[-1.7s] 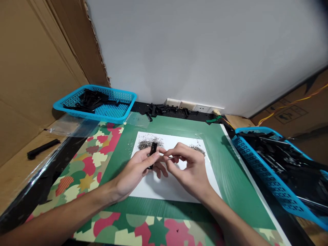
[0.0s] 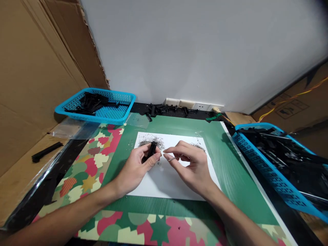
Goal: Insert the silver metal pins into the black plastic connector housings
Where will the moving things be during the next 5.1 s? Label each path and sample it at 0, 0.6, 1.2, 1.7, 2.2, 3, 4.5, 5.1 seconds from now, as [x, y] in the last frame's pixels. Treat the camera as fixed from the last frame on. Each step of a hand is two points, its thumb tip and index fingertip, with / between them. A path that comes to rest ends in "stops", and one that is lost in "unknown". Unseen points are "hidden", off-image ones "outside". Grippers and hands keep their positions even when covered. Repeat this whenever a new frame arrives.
black plastic connector housing: [150, 152] [152, 155] [155, 154] [156, 155] [155, 156] [162, 161] [160, 157] [159, 157]
thin metal rod tool: hidden [171, 161] [172, 179] [173, 179] [170, 180] [173, 184] [179, 184] [179, 182]
left hand: [162, 153]/[161, 155] [163, 155]/[159, 159] [156, 148]/[166, 149] [158, 151]/[167, 152] [157, 150]/[169, 151] [158, 150]/[170, 157] [159, 161]/[167, 153] [158, 160]/[165, 153]
right hand: [169, 155]/[164, 155] [170, 158]/[165, 157] [162, 166]/[158, 169] [161, 168]/[157, 170] [161, 169]/[153, 169] [173, 165]/[163, 168] [175, 163]/[166, 162] [172, 161]/[167, 162]

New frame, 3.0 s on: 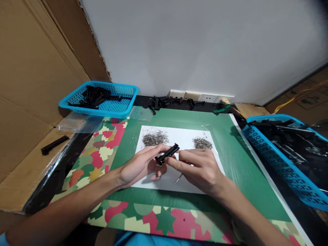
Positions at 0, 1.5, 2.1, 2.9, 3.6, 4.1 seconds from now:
black plastic connector housing: [167, 154] [165, 151] [164, 151] [168, 153] [177, 161] [173, 162]
thin metal rod tool: [179, 178] [185, 179] [185, 177] [190, 171] [179, 151] [178, 146]
left hand: [163, 143]/[175, 151] [164, 155]/[173, 147] [163, 154]/[170, 147] [167, 157]/[171, 148] [169, 165]/[173, 163] [168, 166]/[172, 164]
right hand: [179, 159]/[168, 161] [180, 157]/[171, 156] [177, 155]/[172, 156] [181, 157]/[175, 156] [181, 145]/[179, 153] [175, 148]/[175, 158]

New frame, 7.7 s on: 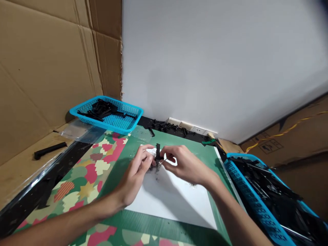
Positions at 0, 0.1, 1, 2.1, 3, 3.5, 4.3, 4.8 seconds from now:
black plastic connector housing: [158, 154] [160, 158] [151, 153] [155, 157] [154, 156] [154, 157] [155, 156] [160, 161]
thin metal rod tool: [162, 163] [161, 168] hidden [180, 164] [179, 164] [180, 164] [178, 166] hidden
left hand: [151, 155]/[154, 149] [157, 161]/[161, 159] [158, 157]/[158, 160] [160, 170]/[161, 170] [161, 166]/[161, 166] [160, 166]/[161, 167] [161, 164]/[159, 167] [156, 157]/[160, 157]
right hand: [166, 161]/[163, 162] [164, 169]/[161, 170] [163, 174]/[160, 175] [166, 167]/[168, 171] [164, 167]/[164, 168] [166, 166]/[164, 167] [164, 167]/[163, 169] [169, 171]/[168, 171]

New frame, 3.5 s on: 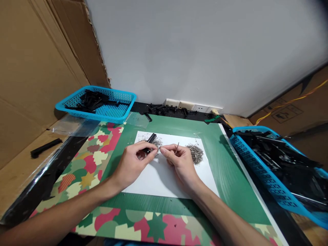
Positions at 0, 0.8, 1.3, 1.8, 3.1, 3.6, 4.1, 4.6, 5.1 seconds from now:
black plastic connector housing: [150, 141] [150, 141] [155, 145] [155, 149] [160, 154] [163, 152] [166, 159] [162, 162] [162, 162]
thin metal rod tool: [177, 146] [175, 148] hidden hidden [170, 169] [173, 158] [176, 149] [168, 148] [167, 149]
left hand: [156, 151]/[158, 151] [156, 148]/[156, 151] [149, 142]/[155, 141] [150, 143]/[161, 149] [155, 147]/[164, 150] [158, 157]/[160, 150] [160, 164]/[163, 160] [160, 166]/[162, 167] [159, 166]/[159, 170]
right hand: [161, 149]/[161, 150] [159, 151]/[159, 152] [165, 154]/[164, 154] [159, 159]/[156, 161] [171, 156]/[161, 158] [170, 153]/[167, 156] [180, 149]/[169, 148] [163, 153]/[165, 154] [162, 153]/[166, 156]

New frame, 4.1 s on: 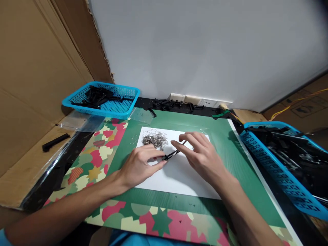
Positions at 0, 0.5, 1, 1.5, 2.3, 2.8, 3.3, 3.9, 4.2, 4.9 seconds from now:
black plastic connector housing: [171, 155] [167, 158] [167, 159] [165, 159] [178, 164] hidden hidden hidden hidden hidden
black plastic connector housing: [153, 113] [153, 113] [153, 113] [153, 113] [153, 113] [153, 113] [153, 113] [154, 111] [154, 110] [152, 142]
thin metal rod tool: [182, 145] [173, 144] [172, 145] [172, 148] [201, 162] hidden hidden hidden hidden [175, 151]
left hand: [165, 160]/[167, 156] [165, 162]/[167, 163] [163, 162]/[164, 166] [163, 162]/[162, 168] [150, 175]/[157, 169] unknown
right hand: [185, 145]/[174, 145] [167, 149]/[170, 150] [167, 149]/[171, 152] [168, 151]/[168, 157] [194, 164]/[186, 164] unknown

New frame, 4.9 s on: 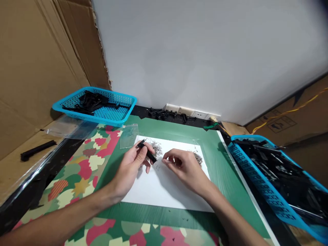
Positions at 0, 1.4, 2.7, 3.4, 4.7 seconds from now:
black plastic connector housing: [148, 152] [155, 160] [155, 170] [153, 172] [155, 157]
thin metal rod tool: [169, 162] [178, 153] hidden hidden hidden
left hand: [149, 145]/[152, 153] [161, 163]/[156, 157] [159, 155]/[157, 162] [160, 156]/[158, 163] [159, 158]/[156, 154]
right hand: [165, 159]/[163, 163] [173, 151]/[172, 154] [164, 161]/[161, 160] [166, 163]/[159, 163] [162, 165]/[160, 168]

